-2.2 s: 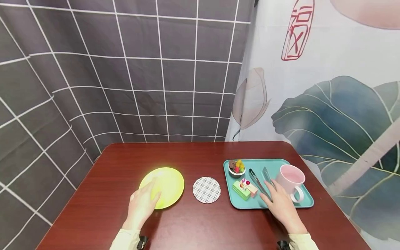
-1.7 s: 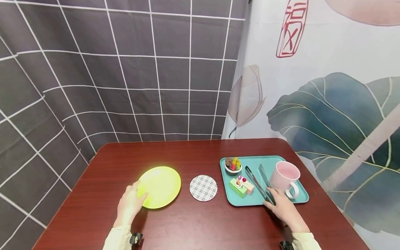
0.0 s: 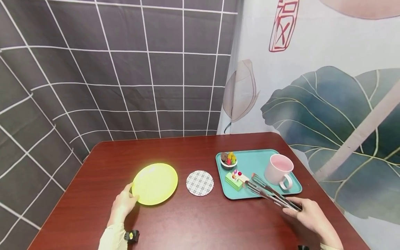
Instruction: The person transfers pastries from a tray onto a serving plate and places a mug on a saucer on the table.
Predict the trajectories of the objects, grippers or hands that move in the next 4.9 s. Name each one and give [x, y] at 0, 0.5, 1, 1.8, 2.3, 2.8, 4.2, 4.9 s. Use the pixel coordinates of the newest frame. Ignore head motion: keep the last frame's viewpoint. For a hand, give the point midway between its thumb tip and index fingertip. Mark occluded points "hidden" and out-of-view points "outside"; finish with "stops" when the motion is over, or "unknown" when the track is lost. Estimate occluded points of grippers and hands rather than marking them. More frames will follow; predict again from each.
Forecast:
metal tongs: [273, 194] [266, 193] [262, 192] [264, 192] [238, 190] [211, 184] [183, 190] [195, 189]
pink cake slice: [241, 177] [240, 175] [239, 174] [238, 169] [211, 169] [184, 169] [157, 186] [157, 186]
right hand: [288, 206] [282, 203] [277, 202] [279, 202] [251, 198] [223, 193] [196, 194] [206, 195]

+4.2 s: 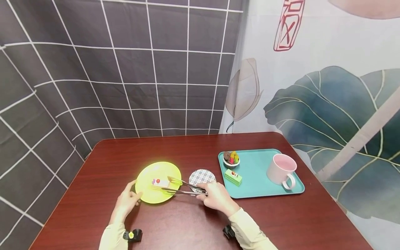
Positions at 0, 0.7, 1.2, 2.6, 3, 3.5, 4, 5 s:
metal tongs: [186, 189] [198, 187] [211, 185] [254, 188] [255, 191] [254, 193] [254, 192] [238, 186]
green cake slice: [233, 177] [233, 177] [233, 177] [233, 177] [233, 176] [233, 176] [231, 174] [213, 170]
right hand: [199, 193] [209, 194] [221, 194] [267, 198] [267, 201] [268, 202] [267, 201] [249, 194]

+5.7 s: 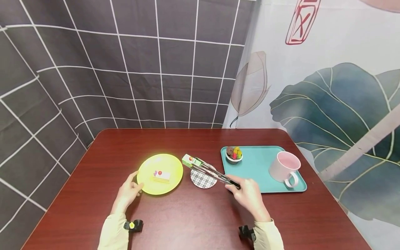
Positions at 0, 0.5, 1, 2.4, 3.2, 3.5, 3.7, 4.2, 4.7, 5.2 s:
metal tongs: [216, 175] [200, 175] [190, 175] [187, 177] [204, 168] [214, 163] [222, 164] [240, 168] [247, 168] [244, 166]
green cake slice: [191, 162] [178, 165] [171, 167] [168, 172] stops
right hand: [228, 182] [213, 181] [204, 181] [203, 184] [213, 175] [223, 176] [229, 176] [250, 177] [258, 177] [254, 173]

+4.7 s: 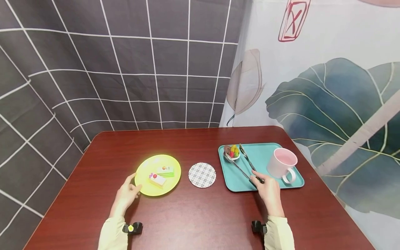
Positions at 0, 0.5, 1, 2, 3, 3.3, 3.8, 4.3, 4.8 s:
metal tongs: [244, 166] [242, 164] [240, 165] [240, 166] [199, 173] [198, 172] [192, 172] [181, 172] [180, 174]
round fruit-topped cake: [232, 152] [232, 152] [232, 152] [230, 153] [186, 162] [184, 161] [176, 162] [167, 164] [165, 165]
right hand: [256, 175] [252, 171] [247, 174] [248, 177] [210, 185] [208, 184] [202, 184] [191, 185] [189, 186]

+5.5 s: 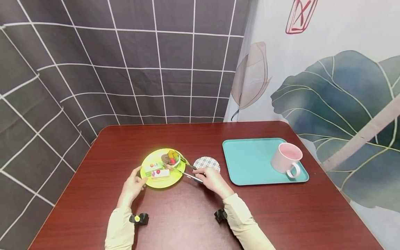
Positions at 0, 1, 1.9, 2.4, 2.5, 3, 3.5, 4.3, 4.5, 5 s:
metal tongs: [187, 170] [210, 172] [257, 165] [259, 171] [260, 171] [264, 175] [265, 179] stops
right hand: [196, 175] [221, 180] [263, 175] [267, 178] [268, 179] [274, 178] [300, 170] [292, 174] [293, 174] [296, 173]

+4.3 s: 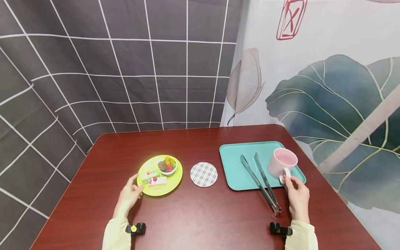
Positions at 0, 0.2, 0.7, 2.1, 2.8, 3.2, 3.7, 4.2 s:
pink mug: [283, 163] [282, 164] [283, 163] [251, 154] [213, 154] [204, 158] [204, 163] [204, 163]
right hand: [288, 177] [290, 177] [293, 176] [261, 168] [226, 165] [217, 166] [215, 174] [215, 178]

